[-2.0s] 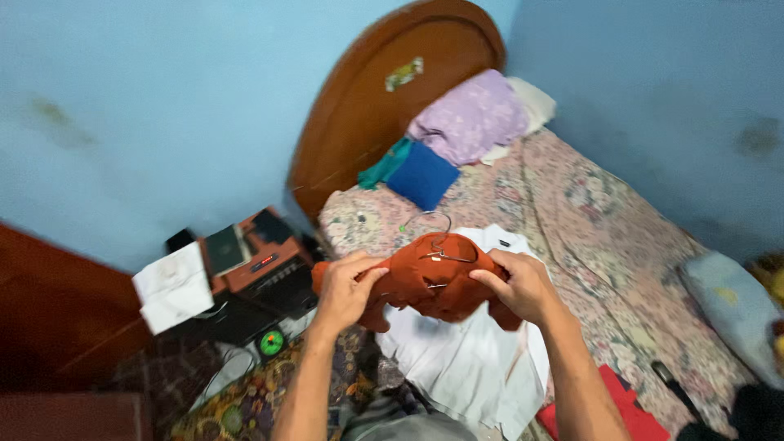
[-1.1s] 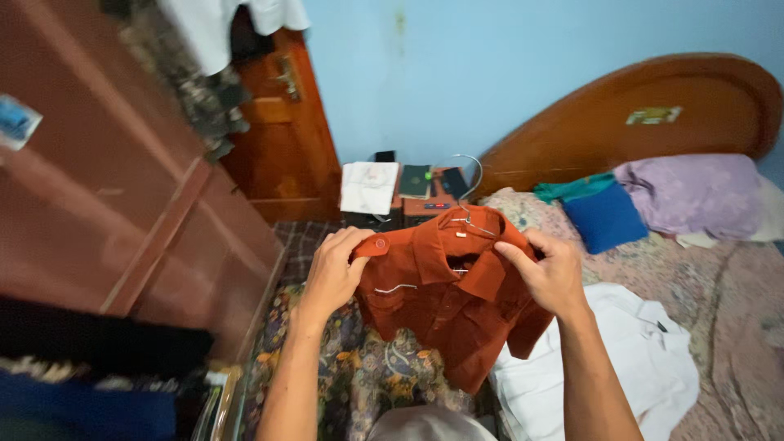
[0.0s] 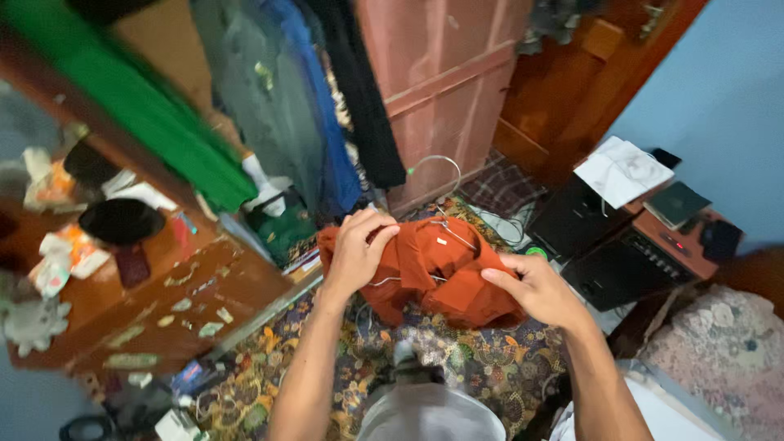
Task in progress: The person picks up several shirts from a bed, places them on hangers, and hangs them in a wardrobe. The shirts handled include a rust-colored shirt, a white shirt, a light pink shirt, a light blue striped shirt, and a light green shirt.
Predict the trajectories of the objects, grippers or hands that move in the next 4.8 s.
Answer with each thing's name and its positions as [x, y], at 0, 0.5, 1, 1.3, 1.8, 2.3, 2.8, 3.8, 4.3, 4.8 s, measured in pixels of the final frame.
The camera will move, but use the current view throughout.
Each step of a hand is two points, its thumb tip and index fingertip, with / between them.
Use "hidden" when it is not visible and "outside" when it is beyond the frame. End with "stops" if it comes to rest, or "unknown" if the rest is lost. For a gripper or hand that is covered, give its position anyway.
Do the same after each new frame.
rust-colored shirt on wire hanger: [435, 276] [350, 283] [250, 211] [205, 168] [173, 69] [182, 34] [189, 27] [214, 48] [205, 48] [195, 45]
left hand: [396, 228]/[393, 226] [313, 210]/[312, 210] [213, 182]/[205, 162] [171, 167]/[163, 150] [145, 95]/[139, 88] [158, 41]/[154, 35] [185, 13]/outside [223, 11]/outside [209, 5]/outside [196, 6]/outside
right hand: [488, 274]/[486, 278] [388, 256]/[390, 256] [265, 199]/[267, 197] [219, 144]/[227, 149] [174, 19]/[188, 23] outside outside outside outside outside

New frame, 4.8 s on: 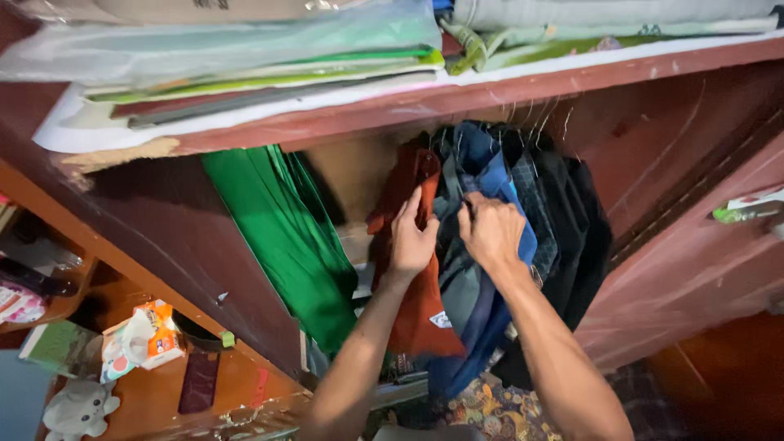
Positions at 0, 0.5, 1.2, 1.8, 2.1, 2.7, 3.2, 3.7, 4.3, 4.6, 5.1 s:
rust-colored shirt on wire hanger: [410, 260] [415, 256] [418, 259] [419, 255] [422, 254] [423, 255] [424, 250] [424, 254] stops
left hand: [433, 217]/[418, 187] [438, 212]/[416, 177] [441, 204]/[428, 175] [464, 197]/[427, 173] [470, 202]/[431, 172] [467, 204]/[428, 174] [467, 205]/[429, 174] [468, 205]/[434, 172] stops
right hand: [460, 206]/[468, 200] [479, 202]/[493, 188] [475, 205]/[478, 182] [501, 193]/[507, 180] [498, 195]/[501, 184] [507, 190]/[513, 176] [514, 182]/[524, 168] [528, 186]/[535, 171] [543, 180]/[556, 167] [541, 181]/[542, 165] [542, 188]/[544, 160]

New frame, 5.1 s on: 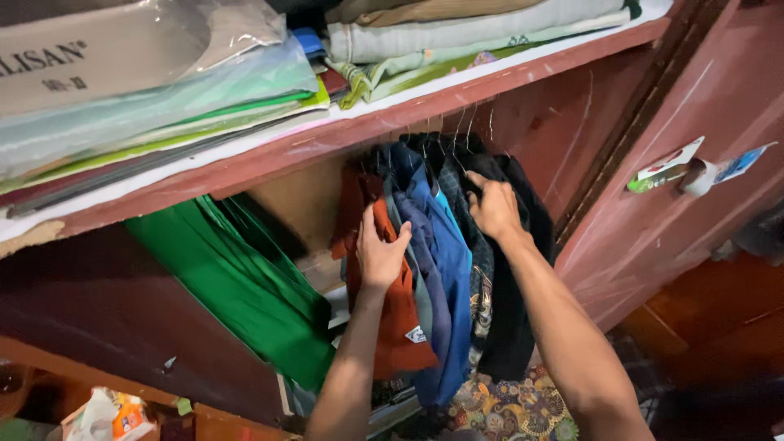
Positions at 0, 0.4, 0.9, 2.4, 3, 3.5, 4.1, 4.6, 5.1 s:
rust-colored shirt on wire hanger: [382, 279] [385, 276] [384, 278] [374, 278] [376, 300] [376, 300] hidden hidden hidden
left hand: [408, 225]/[373, 200] [411, 224]/[372, 198] [410, 225]/[373, 200] [412, 325]/[390, 298] outside/[438, 415] outside outside outside outside
right hand: [471, 194]/[467, 168] [476, 194]/[468, 169] [484, 182]/[495, 165] [495, 279]/[507, 268] [538, 382]/[556, 366] outside outside outside outside

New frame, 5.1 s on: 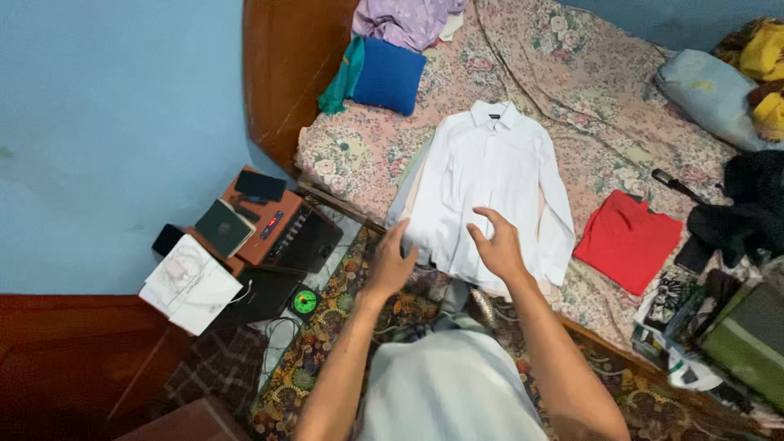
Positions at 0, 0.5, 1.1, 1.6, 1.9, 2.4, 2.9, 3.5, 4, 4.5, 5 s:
white shirt on wire hanger: [492, 196] [492, 196] [492, 196] [492, 196] [492, 196] [476, 208] [459, 200] [458, 135] [502, 63] [517, 86] [532, 84]
left hand: [416, 245]/[406, 218] [419, 168]/[411, 142] [418, 125]/[418, 105] [426, 131]/[426, 116] [433, 109]/[429, 87] [433, 118]/[430, 119] [428, 105]/[427, 108] [415, 61]/[414, 52] outside outside [501, 0]/outside
right hand: [468, 230]/[476, 213] [455, 141]/[461, 125] [449, 111]/[457, 103] [454, 122]/[461, 114] [446, 131]/[457, 118] [450, 161]/[458, 155] [452, 173]/[457, 168] [525, 84]/[529, 88] [604, 31]/[602, 23] [612, 37]/[613, 25] [614, 30]/[617, 14]

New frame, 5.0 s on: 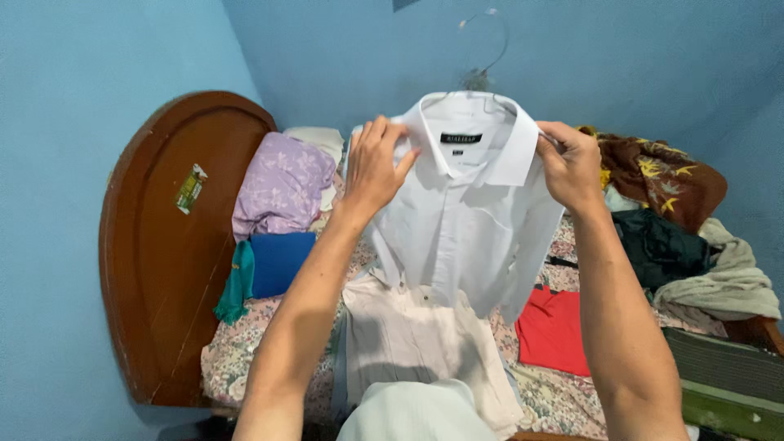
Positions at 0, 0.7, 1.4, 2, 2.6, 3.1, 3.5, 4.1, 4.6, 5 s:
white shirt on wire hanger: [456, 211] [461, 210] [455, 220] [453, 230] [454, 218] [447, 225] [463, 230] [473, 235] [465, 224] [482, 211]
left hand: [415, 152]/[406, 135] [431, 121]/[429, 125] [409, 132]/[409, 133] [397, 155]/[394, 151] [345, 161]/[346, 157] [343, 163]/[340, 166] [396, 189]/[392, 175] [379, 203]/[389, 179] [385, 168]/[372, 164] [396, 228]/[380, 190]
right hand: [534, 138]/[528, 126] [550, 127]/[544, 113] [548, 139]/[541, 131] [549, 147]/[540, 137] [578, 135]/[567, 132] [587, 136]/[573, 135] [586, 129]/[573, 130] [587, 123]/[575, 125] [589, 117]/[578, 122] [592, 111]/[581, 112]

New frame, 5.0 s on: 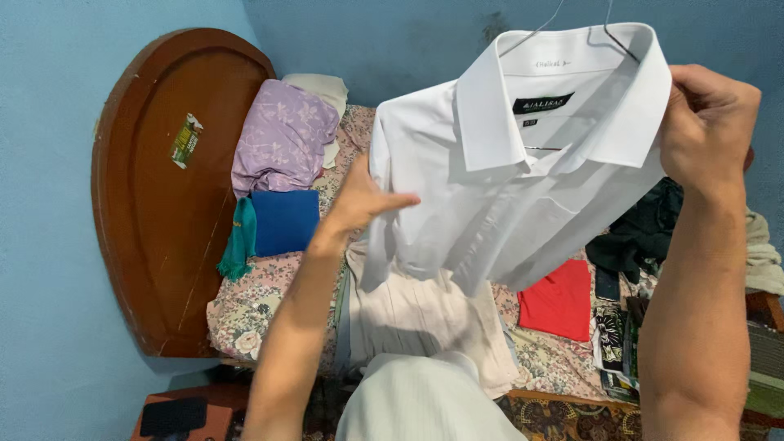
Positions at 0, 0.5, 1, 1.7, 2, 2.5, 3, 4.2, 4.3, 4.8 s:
white shirt on wire hanger: [508, 184] [510, 182] [508, 180] [499, 177] [499, 185] [519, 216] [477, 264] outside outside outside
left hand: [417, 200]/[400, 156] [410, 200]/[410, 172] [402, 200]/[403, 171] [389, 200]/[390, 166] [391, 206]/[386, 166] [466, 155]/[457, 138] [403, 247]/[392, 242] outside outside unknown
right hand: [658, 75]/[643, 76] [668, 68]/[655, 71] [669, 73]/[652, 73] [661, 72]/[644, 72] [654, 76]/[641, 85] [607, 136]/[593, 128] [513, 211]/[498, 200] outside outside outside

